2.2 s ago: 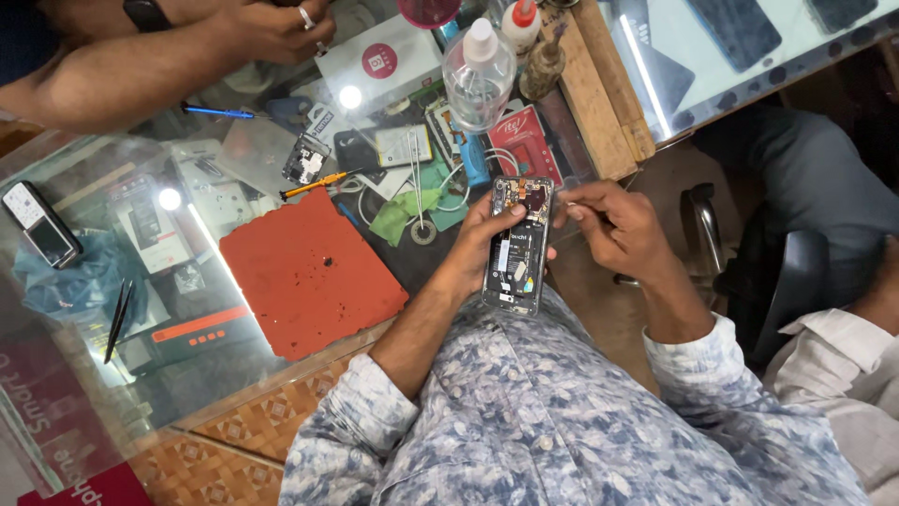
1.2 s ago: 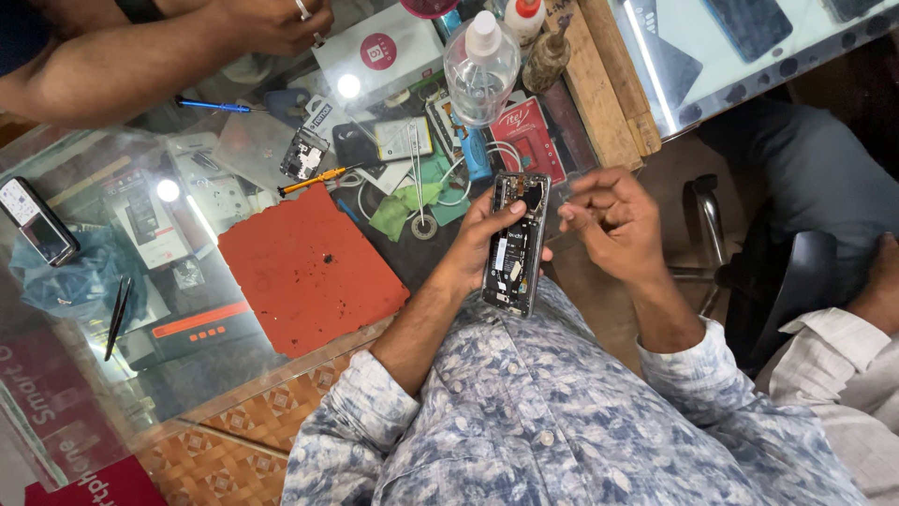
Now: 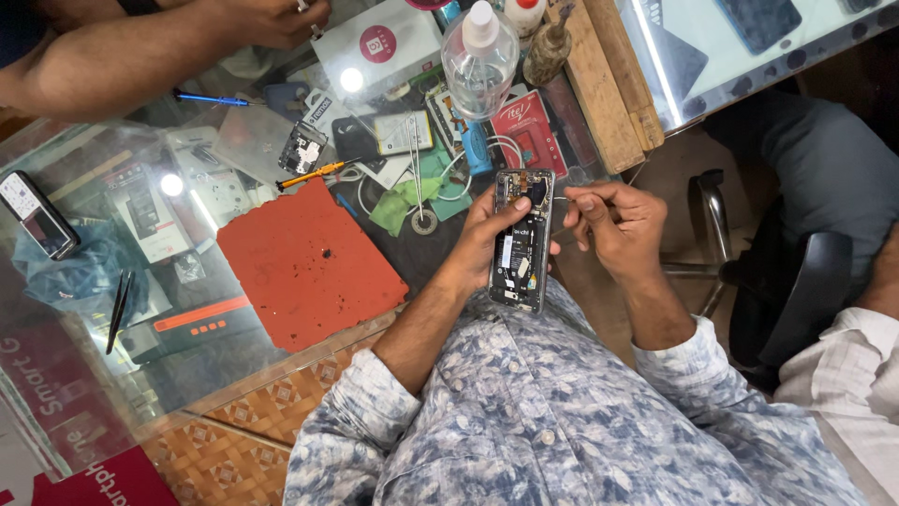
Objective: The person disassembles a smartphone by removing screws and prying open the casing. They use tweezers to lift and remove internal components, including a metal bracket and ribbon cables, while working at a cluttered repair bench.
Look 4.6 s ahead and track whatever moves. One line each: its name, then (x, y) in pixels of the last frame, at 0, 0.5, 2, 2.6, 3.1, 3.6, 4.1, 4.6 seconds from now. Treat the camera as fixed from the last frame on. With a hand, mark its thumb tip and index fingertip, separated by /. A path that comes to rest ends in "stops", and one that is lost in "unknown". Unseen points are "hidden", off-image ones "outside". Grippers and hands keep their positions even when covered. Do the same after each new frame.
opened smartphone: (521, 239) (528, 243) (388, 289) (340, 290) (295, 300) (286, 302) stops
silver perforated tweezers: (416, 166) (416, 166) (416, 166) (416, 166) (416, 166) (416, 166) (416, 166) (418, 145)
thin metal SIM ejector pin: (565, 198) (566, 199) hidden (374, 233) hidden hidden hidden hidden
left hand: (524, 200)/(533, 186) (532, 202)/(539, 187) (383, 259)/(383, 242) (330, 260)/(333, 242) (271, 273)/(283, 259) (256, 281)/(267, 266) (256, 278)/(267, 261) (261, 281)/(264, 249)
right hand: (583, 196)/(570, 193) (576, 197)/(568, 197) (429, 241)/(429, 243) (382, 228)/(390, 233) (321, 192)/(321, 191) (283, 210)/(269, 198) (280, 217)/(275, 210) (419, 138)/(430, 119)

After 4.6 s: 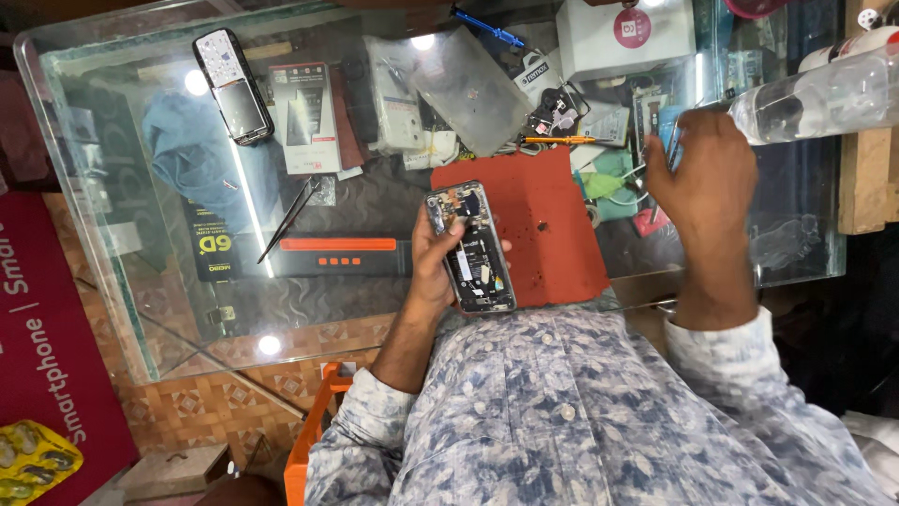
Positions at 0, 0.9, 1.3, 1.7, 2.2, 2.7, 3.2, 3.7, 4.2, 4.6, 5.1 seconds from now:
opened smartphone: (472, 249) (509, 265) (519, 269) (523, 275) (522, 273) (524, 275) (525, 264) (522, 261) (528, 272) stops
silver perforated tweezers: (671, 149) (690, 155) (680, 245) (667, 282) (671, 281) (665, 261) (666, 268) (666, 264) (661, 221) (654, 221) (646, 216)
left hand: (460, 224)/(457, 192) (527, 234)/(496, 188) (538, 246)/(502, 189) (539, 257)/(499, 187) (539, 258)/(501, 189) (538, 261)/(502, 188) (540, 253)/(503, 182) (537, 246)/(500, 178) (541, 254)/(516, 176) (532, 250)/(512, 175) (535, 249)/(513, 182)
right hand: (656, 143)/(679, 129) (671, 164)/(683, 167) (632, 247)/(656, 220) (617, 275)/(635, 252) (609, 266)/(637, 245) (612, 253)/(637, 239) (605, 261)/(632, 242) (604, 253)/(624, 237) (628, 234)/(636, 217) (630, 228)/(634, 216) (629, 219)/(630, 212)

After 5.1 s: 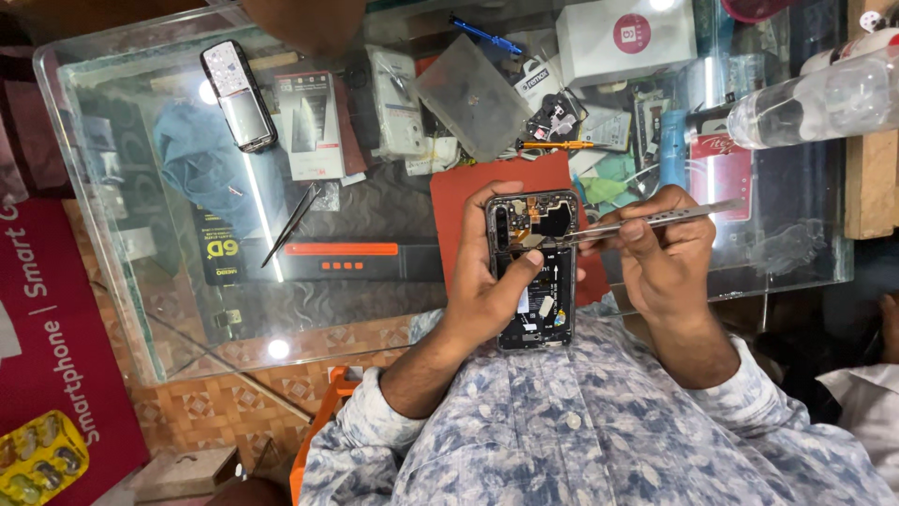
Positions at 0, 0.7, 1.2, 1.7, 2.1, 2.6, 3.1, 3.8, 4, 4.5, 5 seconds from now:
opened smartphone: (534, 271) (533, 277) (542, 315) (549, 325) (551, 329) (554, 330) (553, 328) (547, 324) (548, 327) (556, 327) (556, 325)
silver perforated tweezers: (649, 221) (697, 233) (708, 233) (719, 232) (701, 208) (697, 210) (682, 213) (687, 210) (687, 212) (691, 208) (688, 205)
left hand: (538, 253)/(516, 186) (533, 261)/(518, 196) (545, 297)/(552, 230) (552, 311)/(570, 239) (556, 319)/(571, 245) (531, 342)/(588, 237) (566, 317)/(592, 242) (555, 308)/(576, 237) (558, 308)/(577, 236) (605, 321)/(570, 233) (598, 321)/(557, 238)
right hand: (633, 223)/(633, 217) (663, 239)/(674, 219) (637, 249)/(653, 230) (658, 270)/(658, 249) (642, 247)/(648, 238) (659, 236)/(657, 224) (654, 232)/(653, 228) (645, 231)/(647, 224) (645, 234)/(646, 226) (635, 230)/(644, 232) (626, 233)/(631, 232)

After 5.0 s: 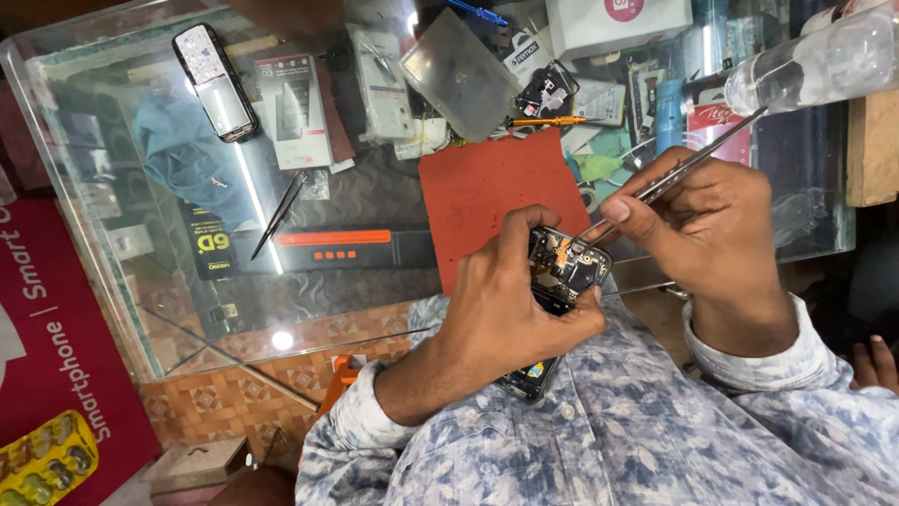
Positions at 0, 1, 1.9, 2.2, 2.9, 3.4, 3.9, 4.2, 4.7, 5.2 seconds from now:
opened smartphone: (548, 305) (548, 303) (542, 301) (541, 302) (543, 305) (546, 304) (545, 303) (527, 306) (525, 298) (535, 275)
silver perforated tweezers: (678, 171) (731, 155) (601, 283) (599, 276) (602, 240) (606, 246) (609, 244) (607, 235) (598, 215) (598, 188)
left hand: (590, 299)/(545, 215) (585, 294)/(536, 217) (571, 287)/(509, 221) (577, 287)/(508, 222) (574, 295)/(519, 225) (576, 293)/(519, 218) (583, 289)/(522, 205) (526, 289)/(518, 203) (540, 265)/(516, 209) (545, 265)/(518, 182)
right hand: (615, 206)/(621, 204) (676, 194)/(649, 196) (596, 292)/(579, 249) (588, 289)/(578, 254) (579, 291)/(586, 261) (585, 288)/(590, 260) (599, 280)/(594, 255) (595, 273)/(591, 253) (588, 248)/(586, 234) (576, 234)/(583, 205)

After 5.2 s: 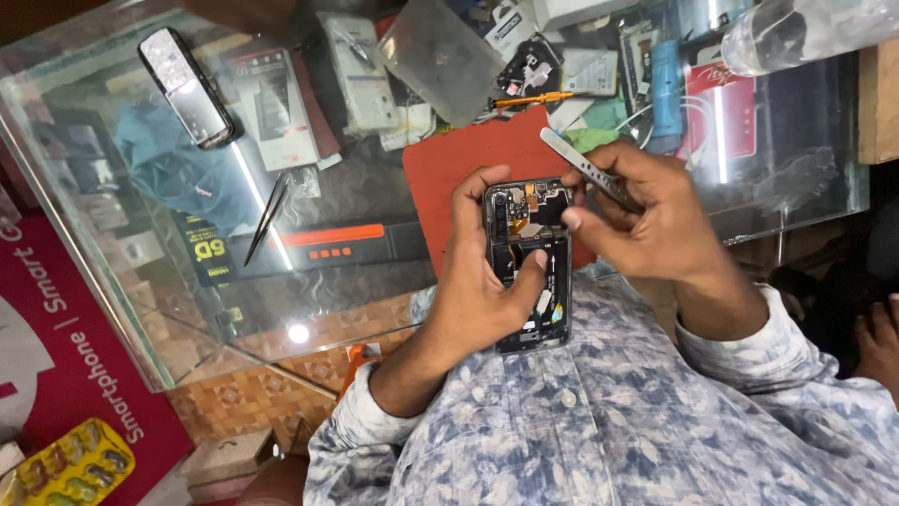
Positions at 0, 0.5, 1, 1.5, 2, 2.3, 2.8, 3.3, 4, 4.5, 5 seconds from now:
opened smartphone: (530, 264) (540, 238) (543, 253) (548, 251) (479, 231) (493, 207) (483, 205) (486, 209) (485, 213) stops
silver perforated tweezers: (590, 170) (598, 164) (608, 161) (621, 162) (636, 91) (655, 109) (652, 89) stops
orange precision screwdriver: (534, 100) (534, 100) (534, 100) (534, 100) (534, 100) (534, 100) (533, 102) (552, 99) (511, 154) (498, 168) (492, 165)
left hand: (538, 254)/(505, 169) (531, 242)/(508, 155) (520, 251)/(513, 152) (539, 244)/(512, 149) (475, 218)/(475, 155) (485, 220)/(500, 155) (496, 203)/(486, 172) (490, 200)/(486, 188) (480, 212)/(487, 190) stops
right hand: (571, 219)/(577, 187) (575, 227)/(581, 168) (604, 214)/(587, 170) (612, 207)/(596, 164) (650, 144)/(625, 140) (659, 129)/(666, 112) (558, 113)/(549, 91) (549, 125)/(567, 93) (513, 171)/(533, 144) (498, 188)/(513, 165) (489, 181)/(495, 163)

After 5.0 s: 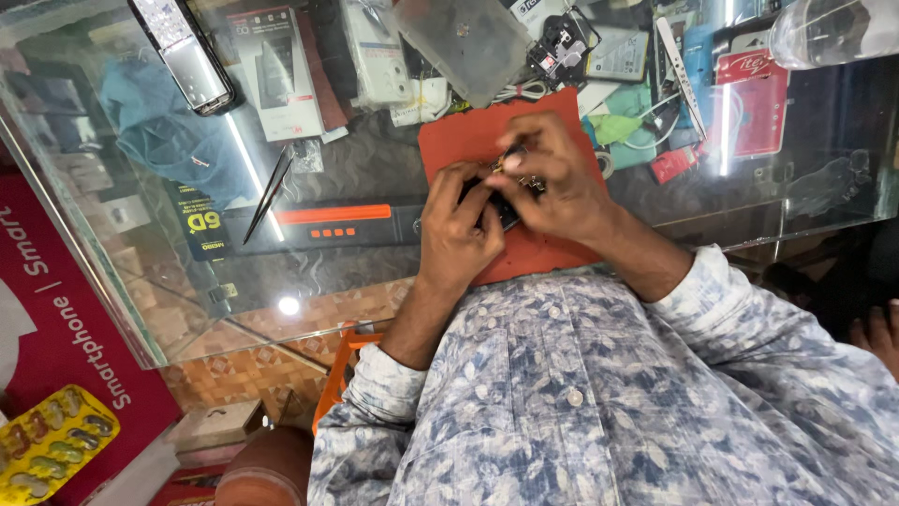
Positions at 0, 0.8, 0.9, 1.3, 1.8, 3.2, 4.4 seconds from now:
orange precision screwdriver: (508, 156) (508, 147) (497, 155) (494, 160) (508, 141) (558, 136) (595, 126)
left hand: (483, 201)/(491, 180) (483, 199)/(494, 173) (484, 200)/(494, 175) (480, 201)/(490, 176) (480, 200)/(490, 174) (491, 169)/(494, 166) (493, 159)/(483, 150)
right hand: (498, 170)/(510, 153) (502, 159)/(512, 127) (513, 161)/(512, 139) (515, 165)/(510, 148) (510, 155)/(528, 126) (561, 152)/(556, 118) (590, 148)/(590, 107)

